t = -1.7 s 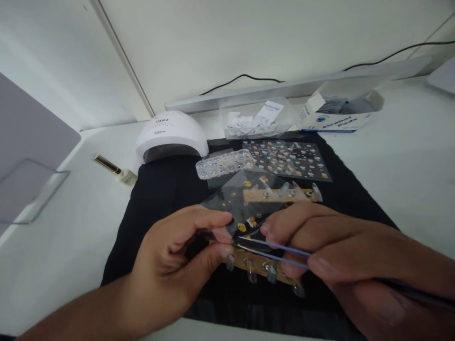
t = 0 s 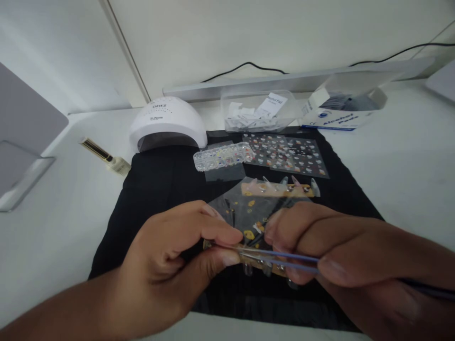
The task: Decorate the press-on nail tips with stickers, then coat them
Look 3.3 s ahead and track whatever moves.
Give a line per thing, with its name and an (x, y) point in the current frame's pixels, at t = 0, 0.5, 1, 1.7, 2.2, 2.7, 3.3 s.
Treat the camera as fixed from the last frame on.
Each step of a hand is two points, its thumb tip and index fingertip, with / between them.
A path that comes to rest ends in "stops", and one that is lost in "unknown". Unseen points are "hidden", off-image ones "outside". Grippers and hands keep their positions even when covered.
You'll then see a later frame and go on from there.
clear sheet with yellow stickers: (249, 215) (248, 215) (248, 215) (248, 216) (249, 217) (249, 217) (246, 204)

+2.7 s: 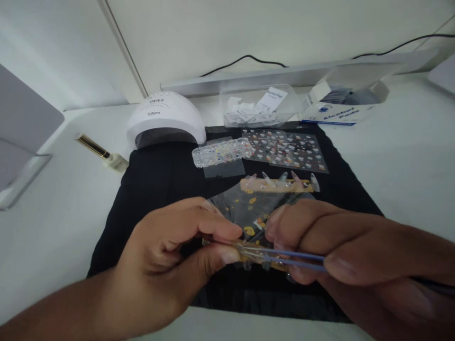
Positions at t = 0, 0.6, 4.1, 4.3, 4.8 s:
blue tweezers: hidden hidden (324, 255) (325, 252) (330, 246)
clear sheet with yellow stickers: (249, 212) (246, 199) (242, 204) stops
left hand: (239, 247)/(249, 242) (237, 248)/(253, 235) (230, 240)/(250, 235) (228, 240)/(249, 234) (224, 238)/(246, 233)

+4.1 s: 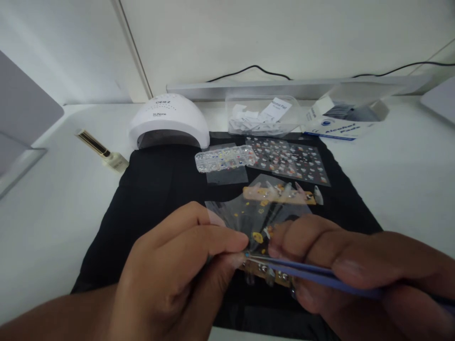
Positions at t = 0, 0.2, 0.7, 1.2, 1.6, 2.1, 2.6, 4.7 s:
blue tweezers: (348, 281) (348, 278) (352, 271) (359, 266) (360, 264) (356, 255) (356, 257) hidden
clear sheet with yellow stickers: (252, 216) (252, 216) (253, 216) (253, 215) (253, 214) (252, 215) (251, 214) (194, 178)
left hand: (236, 254)/(260, 251) (234, 254)/(260, 250) (230, 251)/(255, 249) (214, 256)/(241, 252) (213, 255)/(241, 251) (212, 253)/(239, 253) (217, 252)/(242, 249) (202, 222)/(212, 204)

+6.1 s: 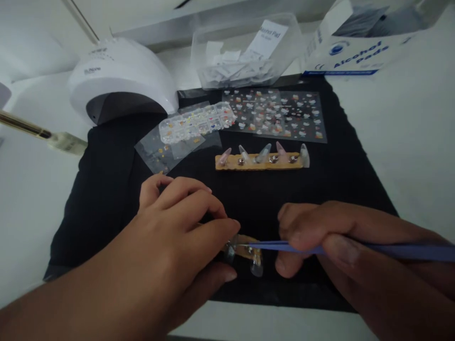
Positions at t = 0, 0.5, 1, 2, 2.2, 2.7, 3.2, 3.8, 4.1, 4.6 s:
blue tweezers: (348, 250) hidden hidden hidden (381, 287) (373, 271) (373, 269) (379, 269) (379, 269) hidden
left hand: (221, 245)/(241, 234) (231, 248)/(242, 241) (229, 253)/(239, 233) (221, 249)/(232, 235) (221, 252)/(233, 236) (221, 249)/(233, 234) (216, 248)/(235, 236) (215, 251)/(235, 255) (214, 252)/(233, 256) (227, 277)/(247, 263)

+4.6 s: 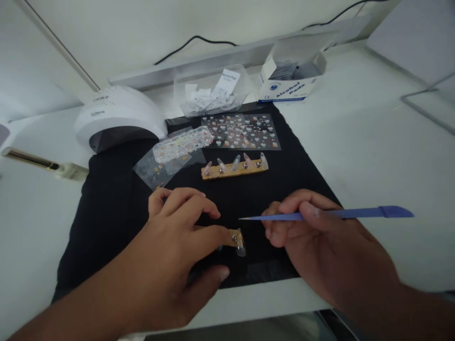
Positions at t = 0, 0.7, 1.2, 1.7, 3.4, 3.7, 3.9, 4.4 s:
blue tweezers: (328, 215) (331, 216) (329, 216) (328, 215) hidden (328, 153) (327, 150) (349, 140)
left hand: (219, 262)/(232, 245) (217, 262)/(231, 243) (215, 255)/(220, 239) (210, 248)/(218, 224) (186, 229)/(198, 233) (189, 229)/(215, 239) (189, 229)/(215, 240) (108, 181)/(97, 175)

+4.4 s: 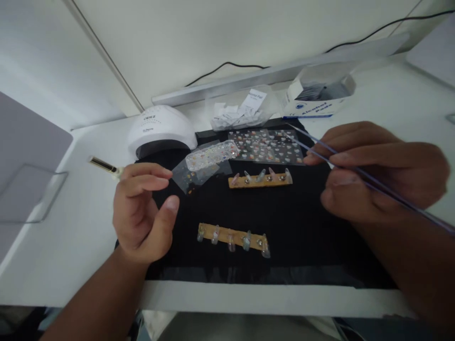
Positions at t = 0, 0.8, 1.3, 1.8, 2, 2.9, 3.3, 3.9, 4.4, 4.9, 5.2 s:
blue tweezers: (366, 178) (452, 265) (348, 209) (327, 209) stops
cream gel polish bottle: (121, 173) (121, 173) (121, 173) (126, 174) (130, 172) (188, 266) (176, 228) (174, 227) (182, 232) (172, 226) (165, 213)
gold polish cap with brush: (102, 165) (102, 165) (102, 165) (110, 166) (113, 164) (202, 280) (191, 224) (197, 215) (205, 222) (251, 189) (259, 182)
left hand: (172, 192)/(172, 189) (90, 227)/(93, 226) (120, 181)/(118, 171) (137, 176)/(135, 170) (137, 174)/(134, 167) (199, 267)/(191, 272) (190, 237)/(179, 239) (187, 238)/(194, 234) (194, 241)/(198, 240) (186, 234)/(191, 232) (178, 220)/(185, 216)
right hand: (314, 169)/(317, 164) (397, 225)/(371, 231) (355, 193)/(318, 195) (332, 192)/(313, 202) (340, 188)/(306, 199) (213, 254)/(202, 249) (213, 213)/(206, 211) (212, 216)/(209, 213) (219, 218)/(217, 219) (254, 183)/(246, 184) (263, 172)/(252, 177)

